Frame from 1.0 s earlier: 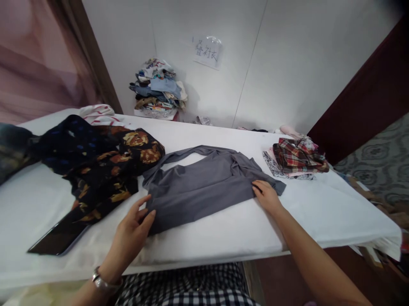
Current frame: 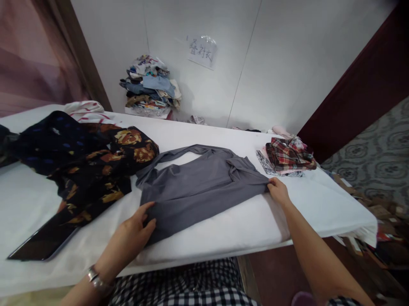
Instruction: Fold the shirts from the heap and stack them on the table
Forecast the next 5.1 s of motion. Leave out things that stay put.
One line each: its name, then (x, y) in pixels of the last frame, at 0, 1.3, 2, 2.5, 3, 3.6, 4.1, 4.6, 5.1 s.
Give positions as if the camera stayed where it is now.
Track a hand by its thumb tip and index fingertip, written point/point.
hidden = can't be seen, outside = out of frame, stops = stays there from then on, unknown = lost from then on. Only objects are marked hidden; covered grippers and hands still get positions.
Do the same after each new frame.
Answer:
gray long-sleeved shirt: (201, 190) (202, 171) (203, 171) (202, 174) (201, 171) (200, 171) (195, 170) (195, 171) (202, 171)
left hand: (154, 217)/(153, 204) (174, 153)/(173, 149) (150, 185)/(147, 190) (149, 192)/(142, 205) (157, 195)/(159, 184) (166, 203)/(164, 187) (168, 200)/(170, 190) (197, 200)/(194, 196) (161, 166)/(170, 165)
right hand: (269, 185)/(266, 183) (244, 158)/(247, 155) (247, 188)/(243, 186) (252, 192)/(245, 188) (253, 173)/(251, 170) (266, 167)/(263, 171) (250, 151)/(250, 146) (225, 185)/(220, 182) (245, 160)/(240, 158)

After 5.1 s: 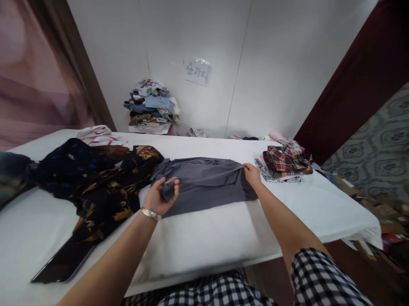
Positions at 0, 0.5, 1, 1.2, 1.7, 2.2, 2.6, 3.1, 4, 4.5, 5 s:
gray long-sleeved shirt: (204, 184) (205, 185) (206, 183) (205, 186) (203, 185) (205, 184) (205, 185) (204, 184) (207, 186) (207, 186) (209, 195)
left hand: (167, 182)/(175, 180) (195, 192)/(196, 188) (193, 177)/(197, 176) (178, 171)/(181, 173) (163, 160)/(164, 160) (168, 202)/(173, 202) (173, 192)/(176, 191) (166, 205)/(169, 205) (153, 225)/(164, 212) (153, 210)/(163, 208) (149, 231)/(158, 232)
right hand: (244, 169)/(239, 168) (249, 182)/(245, 180) (252, 183)/(248, 184) (252, 182)/(249, 183) (248, 175)/(247, 179) (253, 187)/(248, 181) (251, 177)/(246, 173) (257, 191)/(248, 183) (256, 198)/(249, 189) (258, 205)/(245, 195) (265, 207)/(253, 202)

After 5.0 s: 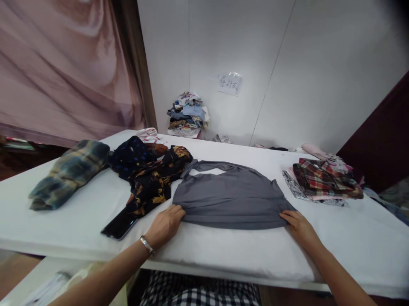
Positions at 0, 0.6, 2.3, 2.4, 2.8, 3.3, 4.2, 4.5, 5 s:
gray long-sleeved shirt: (230, 198) (225, 203) (230, 204) (229, 204) (228, 203) (229, 204) (223, 207) stops
left hand: (177, 218)/(183, 220) (203, 195)/(201, 186) (199, 173)/(198, 179) (199, 175)/(197, 180) (197, 180)/(196, 181) (199, 180)/(198, 181) (198, 197)/(197, 201) (196, 189)/(196, 192) (194, 193)/(194, 195)
right hand: (292, 224)/(277, 216) (232, 177)/(226, 178) unknown

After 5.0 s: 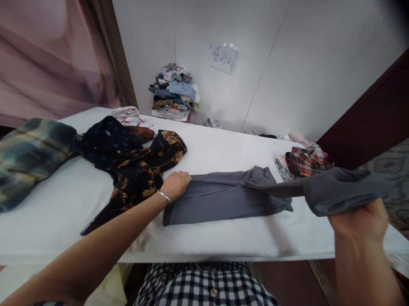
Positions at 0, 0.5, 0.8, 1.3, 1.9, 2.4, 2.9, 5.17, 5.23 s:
left hand: (188, 182)/(188, 185) (205, 188)/(206, 189) (201, 178)/(214, 185) (203, 186)/(198, 195) (195, 190)/(197, 179) (196, 173)/(190, 178) (190, 185)/(189, 179) (183, 180)/(183, 172) (182, 180)/(183, 175)

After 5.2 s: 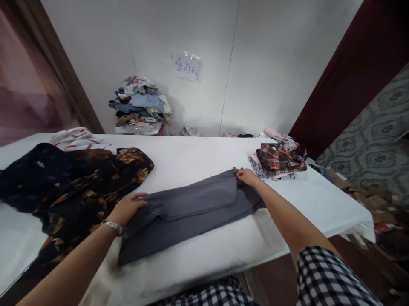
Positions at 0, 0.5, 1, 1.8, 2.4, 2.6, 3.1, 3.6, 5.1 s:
gray long-sleeved shirt: (195, 212) (192, 212) (199, 212) (205, 210) (211, 207) (218, 205) (228, 201) (221, 202) (218, 201)
left hand: (147, 203)/(148, 197) (153, 203)/(145, 208) (135, 206)/(136, 207) (141, 218)/(134, 221) (144, 214)/(134, 198) (169, 196)/(162, 180) (179, 195)/(173, 189) (183, 196)/(179, 193) (207, 202)/(201, 191)
right hand: (240, 177)/(235, 176) (237, 174)/(234, 173) (207, 201)/(205, 192) (199, 209)/(198, 198) (202, 208)/(199, 197) (211, 195)/(207, 187) (220, 187)/(215, 183) (211, 197)/(206, 192) (225, 188)/(226, 179)

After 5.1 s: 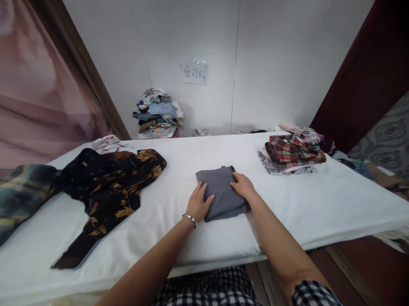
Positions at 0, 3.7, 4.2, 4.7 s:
gray long-sleeved shirt: (222, 193) (267, 144) stops
left hand: (212, 195)/(208, 184) (211, 202)/(213, 197) (212, 200)/(215, 197) (195, 196)/(195, 190)

